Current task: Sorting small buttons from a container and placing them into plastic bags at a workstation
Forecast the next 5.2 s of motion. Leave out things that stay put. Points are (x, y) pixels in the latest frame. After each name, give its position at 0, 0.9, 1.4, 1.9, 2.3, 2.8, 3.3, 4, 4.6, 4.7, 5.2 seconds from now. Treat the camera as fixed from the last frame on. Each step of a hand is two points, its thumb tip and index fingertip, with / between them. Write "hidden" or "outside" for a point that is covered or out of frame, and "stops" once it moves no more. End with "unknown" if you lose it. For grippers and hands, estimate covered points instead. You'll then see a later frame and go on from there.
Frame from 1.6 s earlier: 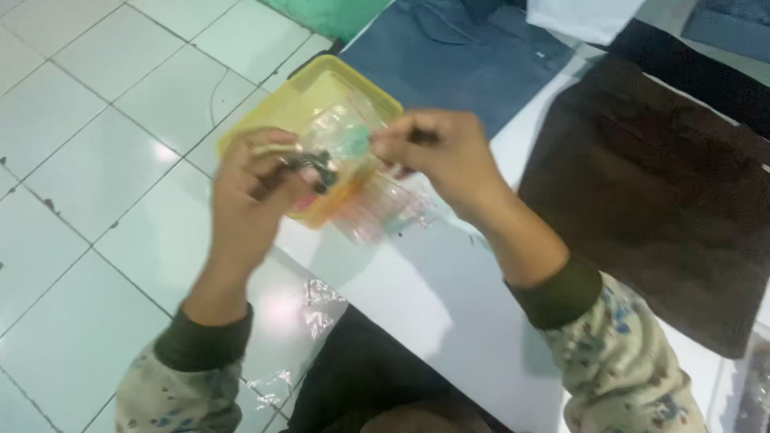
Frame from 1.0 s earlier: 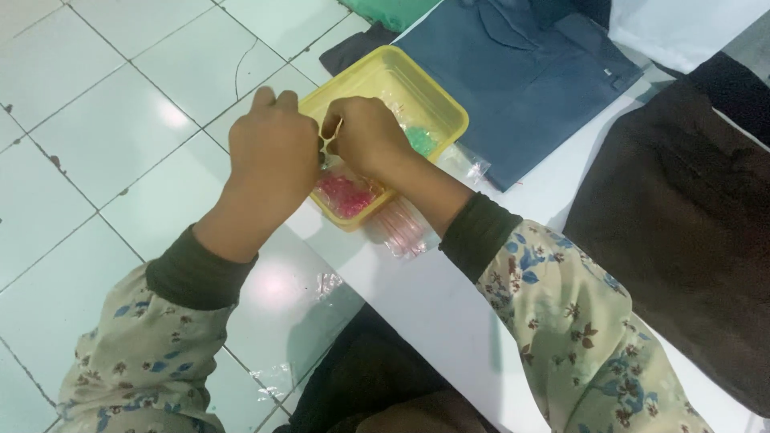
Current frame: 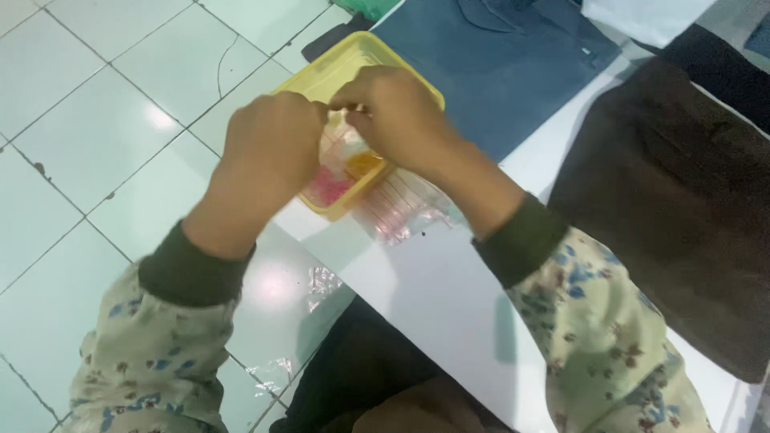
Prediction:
small black button: hidden hidden hidden hidden hidden outside (635, 324) (593, 294) stops
small olive-grey button: hidden hidden hidden hidden hidden outside (639, 332) (600, 305) (605, 301) stops
left hand: (288, 139)/(308, 136) outside outside outside outside outside (625, 322)/(623, 317) (582, 298)/(573, 295) (749, 400)/outside outside outside
right hand: (351, 113)/(333, 110) outside outside outside outside outside (672, 345)/(676, 348) (625, 311)/(628, 313) outside outside outside

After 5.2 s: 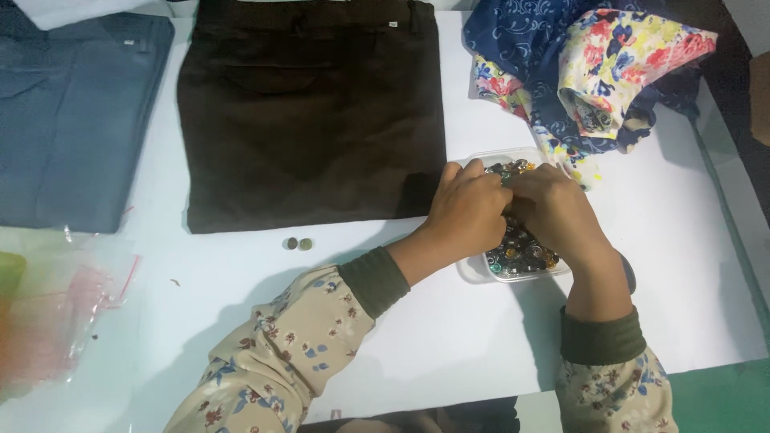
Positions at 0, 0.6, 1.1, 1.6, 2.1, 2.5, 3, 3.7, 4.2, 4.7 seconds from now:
small black button: hidden hidden (362, 247) (292, 263) stops
left hand: (500, 217)/(501, 211) (510, 216)/(508, 212) (356, 255)/(352, 246) (287, 273)/(279, 257) (289, 268)/(280, 253) (289, 273)/(270, 255) (367, 259)/(371, 249) (469, 193)/(467, 188) (473, 196)/(471, 186) (398, 215)/(390, 205)
right hand: (513, 202)/(500, 190) (520, 192)/(514, 181) (458, 186)/(462, 184) (305, 262)/(299, 249) (304, 254)/(300, 248) (306, 252)/(305, 245) (378, 241)/(375, 232) (493, 178)/(480, 168) (492, 191)/(491, 179) (503, 156)/(499, 165)

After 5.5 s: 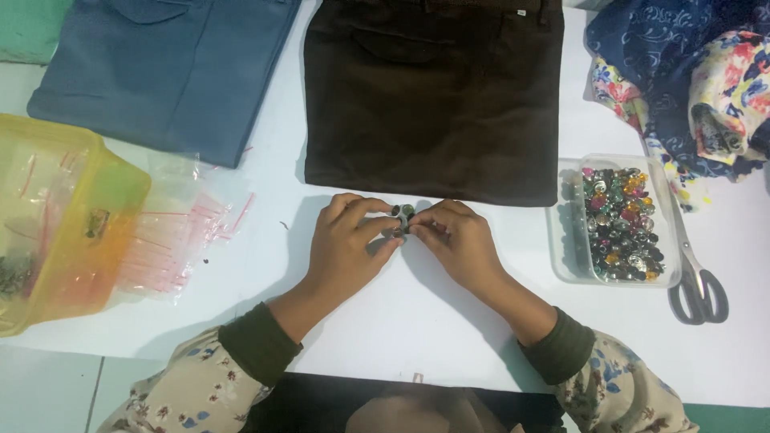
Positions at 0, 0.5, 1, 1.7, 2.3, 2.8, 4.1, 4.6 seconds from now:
small black button: hidden hidden hidden hidden hidden hidden (461, 191) (394, 240)
small black button: hidden hidden hidden hidden hidden hidden (503, 215) (406, 237)
left hand: (396, 238)/(396, 225) (393, 235)/(396, 220) (459, 240)/(466, 235) (594, 225)/(590, 226) (596, 216)/(589, 209) (595, 221)/(586, 214) (454, 197)/(452, 191) (389, 245)/(386, 242)
right hand: (418, 227)/(415, 223) (418, 226)/(414, 220) (471, 233)/(463, 225) (617, 224)/(611, 211) (607, 225)/(608, 213) (595, 225)/(601, 212) (507, 218)/(512, 210) (414, 239)/(415, 235)

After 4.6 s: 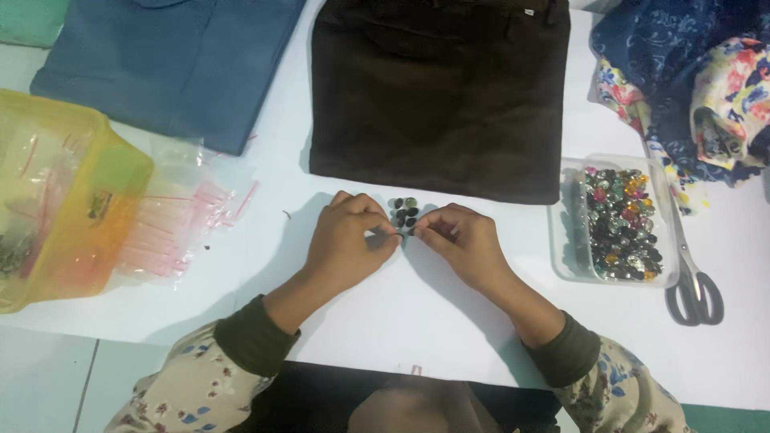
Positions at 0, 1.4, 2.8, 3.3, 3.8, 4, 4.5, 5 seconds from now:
small clear zip bag with red seal: hidden (174, 207) (382, 177) (381, 188) (375, 190) (375, 183) (376, 185) (388, 204)
small black button: (398, 233) (398, 233) (398, 233) (398, 233) (398, 233) (398, 233) (399, 240) (411, 210)
left hand: (394, 239)/(391, 235) (173, 221)/(131, 166) (391, 175)/(376, 171) (384, 188)/(396, 164) (386, 208)/(385, 161) (380, 199)/(373, 149) (381, 209)/(372, 153) (394, 233)/(394, 173)
right hand: (419, 233)/(419, 229) (194, 206)/(170, 195) (393, 184)/(393, 175) (395, 189)/(395, 183) (388, 198)/(385, 195) (392, 194)/(389, 172) (400, 239)/(395, 231) (407, 215)/(409, 200)

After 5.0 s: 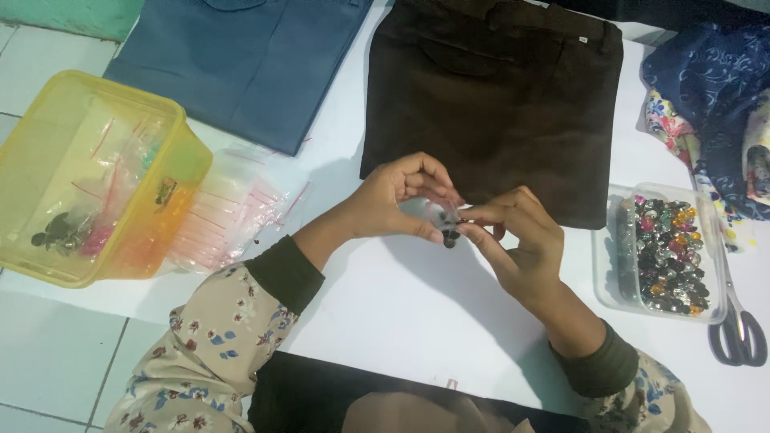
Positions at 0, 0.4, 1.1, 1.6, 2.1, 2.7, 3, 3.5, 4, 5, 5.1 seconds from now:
small clear zip bag with red seal: (439, 214) (433, 200) (434, 203) (435, 205) (442, 214) (434, 204) (435, 207) (437, 205) (433, 196) (427, 185) (428, 187)
left hand: (443, 243)/(448, 185) (436, 226)/(439, 171) (437, 231)/(442, 174) (437, 233)/(442, 175) (438, 241)/(449, 182) (436, 227)/(440, 172) (438, 232)/(445, 176) (440, 226)/(446, 173) (439, 218)/(440, 162) (433, 200)/(429, 145) (435, 201)/(430, 146)
right hand: (459, 227)/(463, 212) (450, 236)/(453, 228) (452, 252)/(449, 241) (445, 260)/(440, 254) (459, 213)/(458, 196) (462, 244)/(457, 237) (464, 246)/(458, 237) (478, 204)/(481, 194) (451, 239)/(447, 239) (445, 224)/(446, 213) (444, 226)/(439, 220)

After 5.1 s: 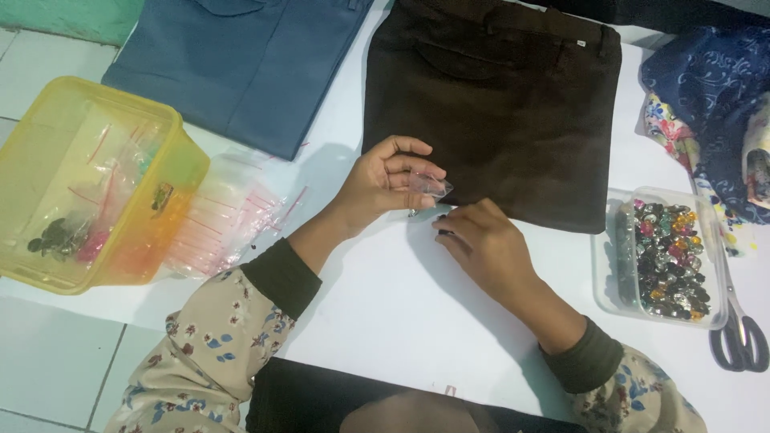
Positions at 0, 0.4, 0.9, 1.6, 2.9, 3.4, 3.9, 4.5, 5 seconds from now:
small clear zip bag with red seal: (427, 192) (427, 196) (442, 213) (434, 199) (436, 200) (437, 200) (426, 191) (443, 215) (438, 201)
left hand: (434, 206)/(429, 151) (434, 212)/(431, 153) (444, 236)/(451, 175) (442, 215)/(439, 155) (444, 216)/(440, 158) (444, 209)/(442, 156) (429, 181)/(429, 137) (448, 214)/(456, 160) (438, 197)/(440, 146)
right hand: (443, 231)/(438, 225) (441, 233)/(436, 232) (467, 215)/(468, 210) (469, 220)/(468, 210) (481, 200)/(477, 188) (477, 201)/(473, 189) (449, 224)/(442, 220) (460, 215)/(462, 196) (443, 248)/(447, 241)

